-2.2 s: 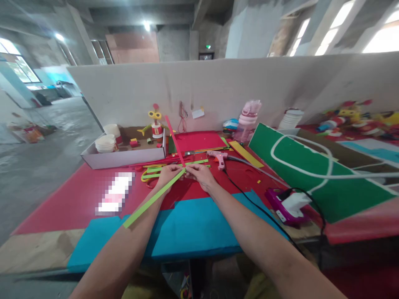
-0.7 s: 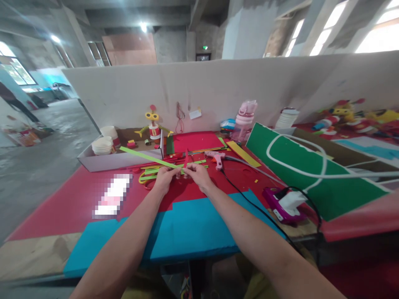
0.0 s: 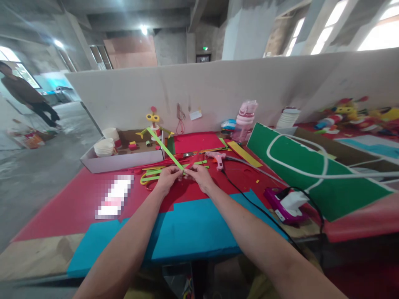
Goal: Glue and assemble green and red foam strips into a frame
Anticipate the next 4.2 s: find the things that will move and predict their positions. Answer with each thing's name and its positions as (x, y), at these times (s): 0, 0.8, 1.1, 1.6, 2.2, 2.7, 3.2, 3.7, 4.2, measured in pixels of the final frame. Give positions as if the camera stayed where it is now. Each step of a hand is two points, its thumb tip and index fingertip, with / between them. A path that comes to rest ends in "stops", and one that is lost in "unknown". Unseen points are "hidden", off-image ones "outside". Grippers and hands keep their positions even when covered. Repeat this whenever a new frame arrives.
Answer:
lime green foam strip: (166, 150) (172, 148) (171, 147) (169, 149) (170, 147) (171, 150) (182, 144) (191, 137) (189, 140)
red foam strip: (193, 161) (202, 158) (205, 157) (202, 160) (207, 165) (209, 197) (161, 171) stops

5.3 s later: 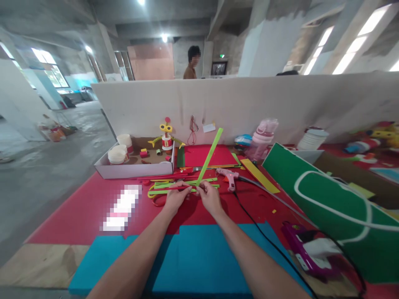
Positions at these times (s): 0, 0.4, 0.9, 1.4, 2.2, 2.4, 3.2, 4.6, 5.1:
lime green foam strip: (209, 156) (206, 158) (211, 156) (216, 157) (232, 158) (229, 158) (235, 155) (220, 157) (225, 167)
red foam strip: (171, 189) (172, 194) (175, 182) (175, 188) (185, 164) (178, 162) (187, 167) (174, 169) (182, 166)
left hand: (193, 187)/(190, 189) (193, 189)/(192, 188) (199, 184)/(198, 184) (200, 189)/(201, 188) (202, 195)/(206, 197) (199, 191)/(203, 193) (207, 206)/(212, 209) (200, 184)/(198, 186) (198, 184)/(197, 188)
right hand: (197, 187)/(198, 188) (195, 186)/(195, 188) (200, 185)/(199, 185) (201, 186)/(203, 187) (208, 180)/(210, 182) (206, 180)/(207, 183) (211, 178)/(212, 181) (201, 182)/(203, 184) (198, 185)/(199, 186)

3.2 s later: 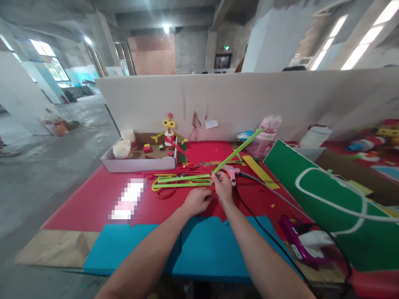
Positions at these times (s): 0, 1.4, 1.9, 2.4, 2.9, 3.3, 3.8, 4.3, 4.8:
lime green foam strip: (237, 151) (222, 153) (227, 162) (228, 170) (230, 171) (231, 174) (178, 197) (171, 176) (174, 168)
red foam strip: (190, 162) (178, 164) (185, 161) (189, 158) (192, 161) (193, 161) (194, 162) (205, 149) (215, 161)
left hand: (209, 199)/(214, 202) (203, 179)/(200, 180) stops
right hand: (213, 173)/(214, 175) (203, 177)/(205, 178) (200, 179)/(202, 180) (201, 179)/(200, 181) (203, 179)/(203, 180) (201, 180)/(202, 181) (200, 179)/(201, 180) (203, 177)/(204, 178) (202, 178)/(204, 182)

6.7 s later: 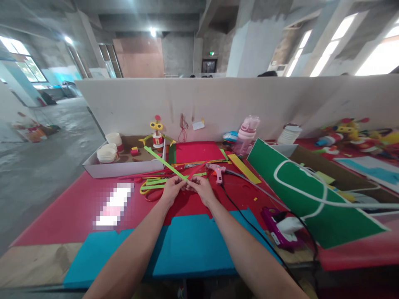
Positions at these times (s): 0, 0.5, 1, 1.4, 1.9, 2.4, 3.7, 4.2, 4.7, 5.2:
lime green foam strip: (166, 164) (168, 161) (174, 158) (170, 160) (168, 161) (174, 158) (174, 157) (184, 152) (201, 155) (207, 158)
red foam strip: (201, 168) (204, 168) (205, 170) (205, 171) (206, 171) (207, 172) (188, 218) (164, 202) (161, 170) (161, 171)

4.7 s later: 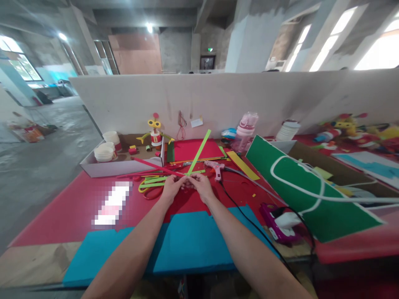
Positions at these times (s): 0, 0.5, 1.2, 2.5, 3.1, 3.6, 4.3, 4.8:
lime green foam strip: (199, 153) (205, 155) (208, 158) (211, 163) (211, 162) (211, 163) (209, 160) (208, 159)
red foam strip: (160, 168) (159, 169) (168, 164) stops

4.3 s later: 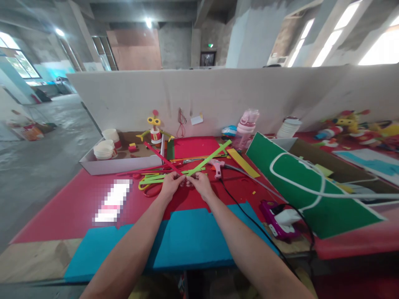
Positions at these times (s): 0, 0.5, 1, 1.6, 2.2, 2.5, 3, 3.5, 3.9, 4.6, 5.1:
lime green foam strip: (209, 158) (208, 156) (211, 158) (212, 162) (211, 173) (163, 201) (164, 202) (160, 183) (161, 179) (161, 181) (160, 174)
red foam strip: (165, 159) (165, 160) (168, 158) (175, 159) (178, 161) (180, 161) (183, 165) (185, 168) (188, 165) stops

